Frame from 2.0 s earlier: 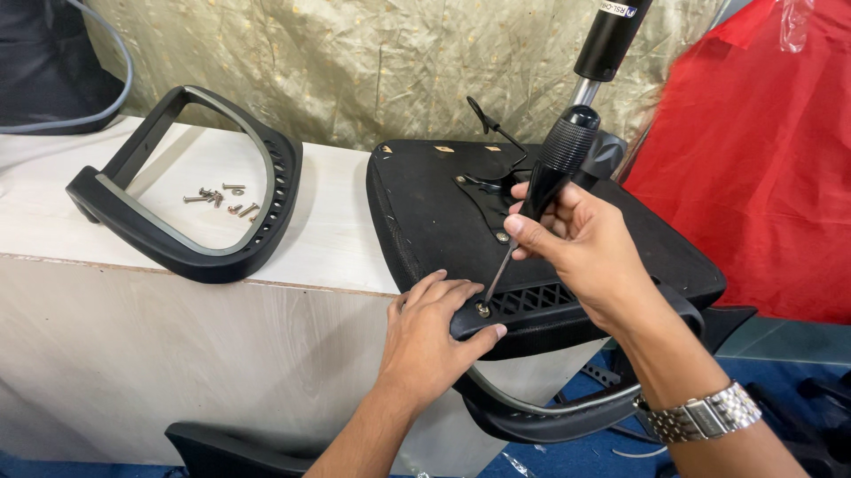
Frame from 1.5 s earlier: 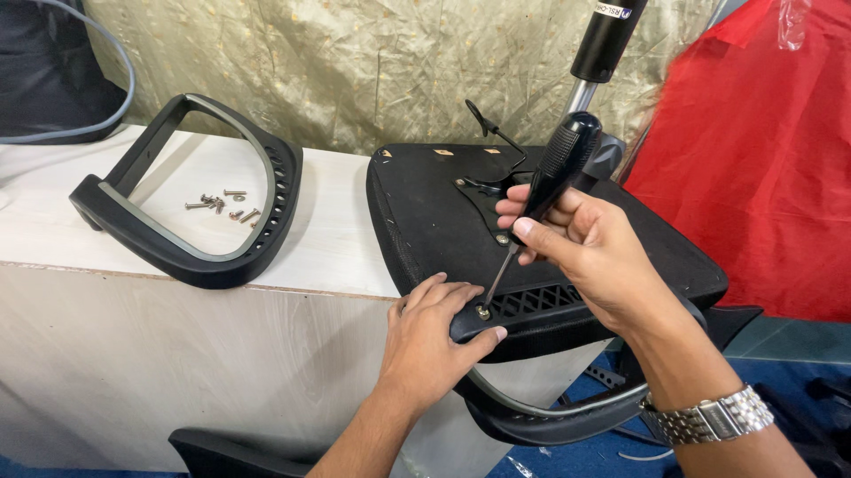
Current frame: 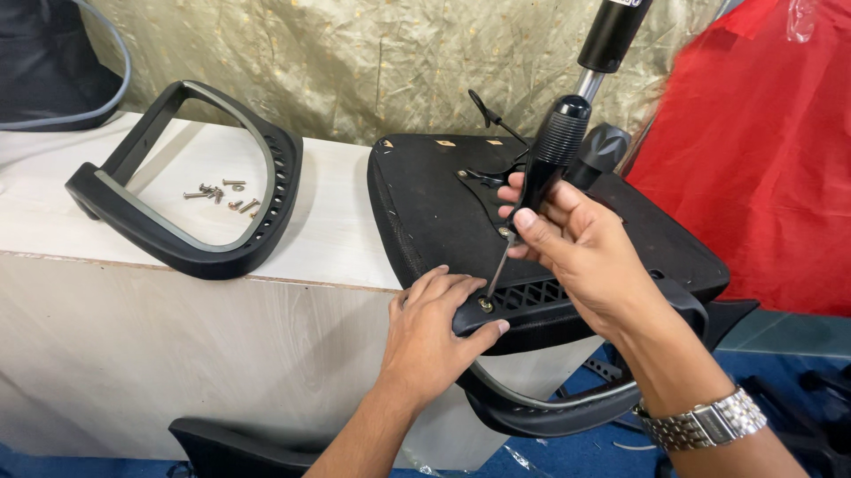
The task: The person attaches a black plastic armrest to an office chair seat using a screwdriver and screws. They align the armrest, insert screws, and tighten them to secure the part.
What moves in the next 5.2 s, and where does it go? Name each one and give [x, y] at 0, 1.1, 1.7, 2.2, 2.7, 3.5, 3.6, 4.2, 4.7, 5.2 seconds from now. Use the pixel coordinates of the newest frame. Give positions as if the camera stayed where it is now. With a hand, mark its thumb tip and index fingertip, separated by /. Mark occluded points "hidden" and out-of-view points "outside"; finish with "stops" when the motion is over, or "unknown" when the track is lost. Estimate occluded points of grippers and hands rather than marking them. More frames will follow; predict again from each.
black-handled screwdriver: [540, 181] [527, 180] [525, 181] [524, 180] [516, 171] [521, 178] [521, 182] [512, 176] [516, 179] [525, 181]
metal screw with washer: [485, 304] [465, 298] [466, 299] [464, 298] stops
left hand: [503, 329]/[479, 285] [489, 332]/[469, 282] [492, 334]/[470, 281] [489, 336]/[470, 282] [490, 326]/[476, 290] stops
right hand: [526, 221]/[519, 189] [496, 211]/[497, 191] [490, 222]/[500, 194] [492, 214]/[500, 197] [500, 204]/[491, 185] [490, 214]/[492, 188] [488, 220]/[498, 192] [491, 218]/[487, 193] stops

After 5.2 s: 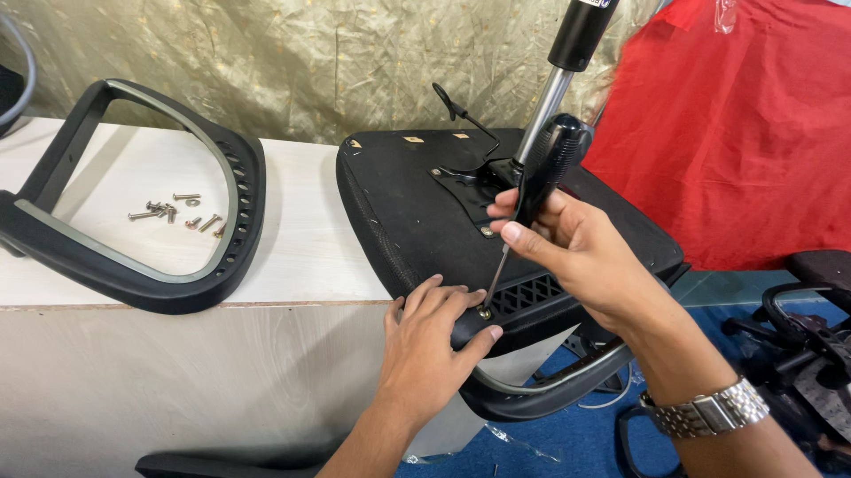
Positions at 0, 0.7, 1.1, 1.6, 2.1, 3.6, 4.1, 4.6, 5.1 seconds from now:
black-handled screwdriver: [537, 194] [532, 193] [541, 196] [552, 203] [573, 208] [466, 238] [442, 227] [433, 232] [447, 230]
metal screw: [210, 222] [210, 222] [210, 222] [210, 222] [210, 222] hidden hidden hidden [375, 193]
left hand: [499, 334]/[480, 296] [499, 332]/[481, 295] [497, 333]/[480, 297] [497, 331]/[478, 294] [495, 333]/[478, 294] [237, 236]/[237, 237] [217, 236]/[226, 236] [221, 229]/[227, 225] [389, 197]/[386, 186]
right hand: [507, 232]/[498, 206] [518, 230]/[504, 205] [512, 234]/[509, 206] [515, 234]/[510, 203] [512, 230]/[531, 214] [464, 258]/[466, 235] stops

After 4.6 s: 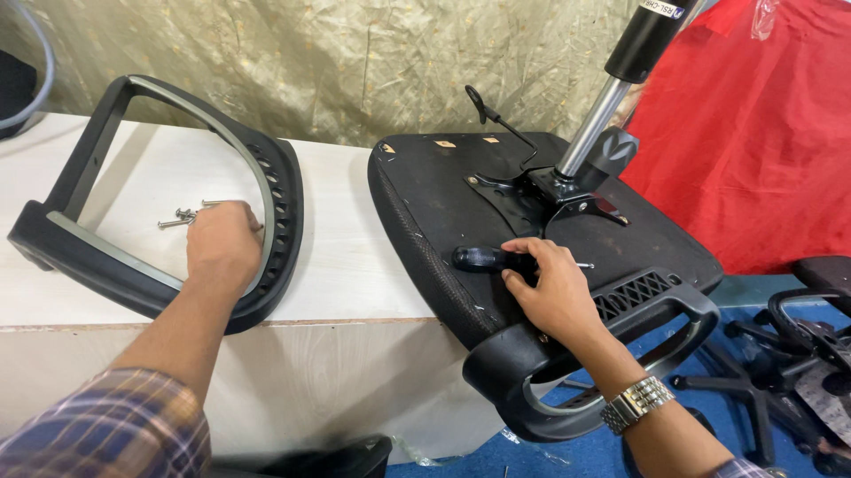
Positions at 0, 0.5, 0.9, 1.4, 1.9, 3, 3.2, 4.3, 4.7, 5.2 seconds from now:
black-handled screwdriver: [508, 262] [521, 257] [612, 236] [645, 244] stops
metal screw: hidden [436, 209] [562, 248] [616, 265] [619, 265] [616, 294] stops
left hand: [249, 233]/[254, 228] [439, 211]/[434, 198] [541, 250]/[541, 231] [584, 274]/[582, 257] [602, 279]/[598, 246] [607, 339]/[576, 284] stops
right hand: [505, 275]/[507, 249] [506, 271]/[502, 247] [574, 256]/[564, 234] [579, 252]/[568, 232] [586, 268]/[567, 268] [594, 297]/[585, 296] [590, 294]/[587, 296] [593, 294]/[589, 299] [589, 300]/[593, 301] [590, 301]/[594, 302]

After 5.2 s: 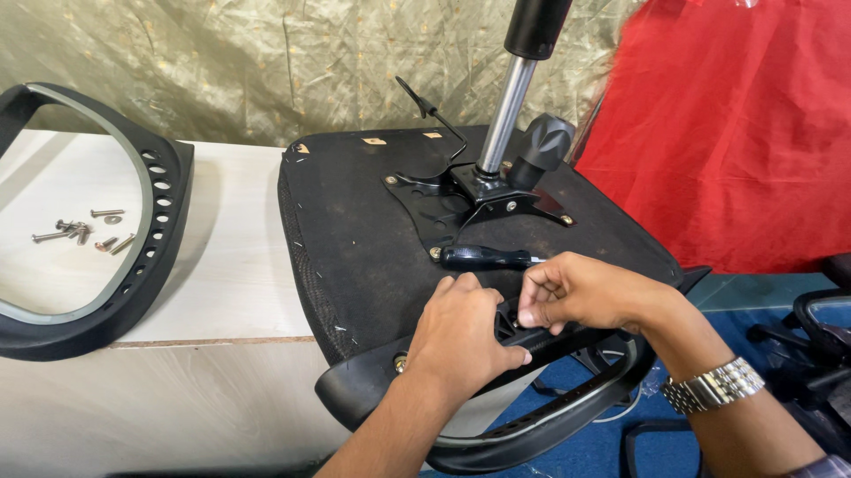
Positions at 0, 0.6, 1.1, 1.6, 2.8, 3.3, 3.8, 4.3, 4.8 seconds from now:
black-handled screwdriver: [505, 259] [505, 259] [505, 259] [505, 259] [505, 259] [505, 259] [510, 268] [607, 186] [610, 199]
left hand: [525, 363]/[497, 304] [527, 365]/[498, 306] [527, 363]/[497, 305] [526, 361]/[497, 304] [526, 346]/[505, 305] [526, 328]/[510, 316] stops
right hand: [518, 321]/[528, 322] [528, 318]/[531, 320] [544, 315]/[550, 326] [529, 316]/[530, 323] [519, 320]/[527, 322] [525, 304]/[526, 317] [511, 275]/[505, 251] [567, 202]/[546, 186] [579, 204]/[561, 185]

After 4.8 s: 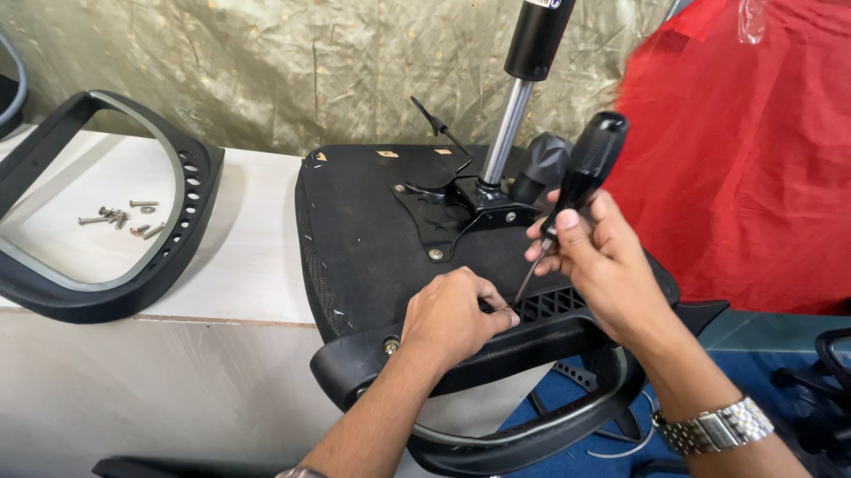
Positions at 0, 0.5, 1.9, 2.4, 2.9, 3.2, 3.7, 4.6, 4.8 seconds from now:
black-handled screwdriver: [572, 194] [583, 197] [561, 213] [580, 213] [590, 214] [589, 208] [564, 203] [543, 204] [557, 207]
right hand: [566, 211]/[551, 194] [558, 225]/[556, 205] [532, 236]/[539, 218] [550, 232]/[558, 217] [560, 230]/[565, 222] [553, 228]/[562, 222] [530, 228]/[531, 216] [534, 229]/[526, 204] [541, 228]/[545, 215]

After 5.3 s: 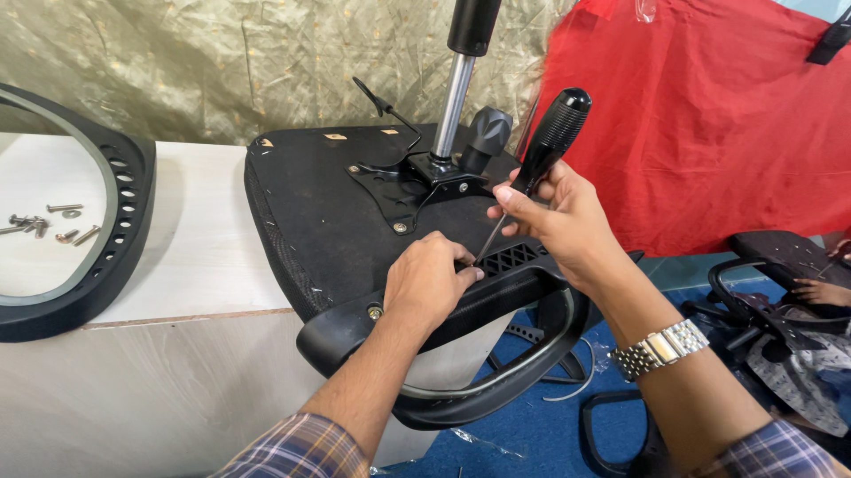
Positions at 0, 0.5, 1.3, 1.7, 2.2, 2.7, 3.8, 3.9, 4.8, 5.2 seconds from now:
black-handled screwdriver: [537, 163] [536, 161] [524, 164] [521, 162] [508, 166] [512, 168] [519, 174] [522, 176] [532, 176] [515, 171]
right hand: [502, 192]/[510, 175] [503, 189]/[509, 174] [497, 190]/[504, 173] [493, 189]/[499, 173] [484, 191]/[490, 179] [485, 196]/[490, 182] [503, 201]/[492, 187] [503, 204]/[495, 190] [521, 194]/[503, 187] [499, 196]/[485, 191]

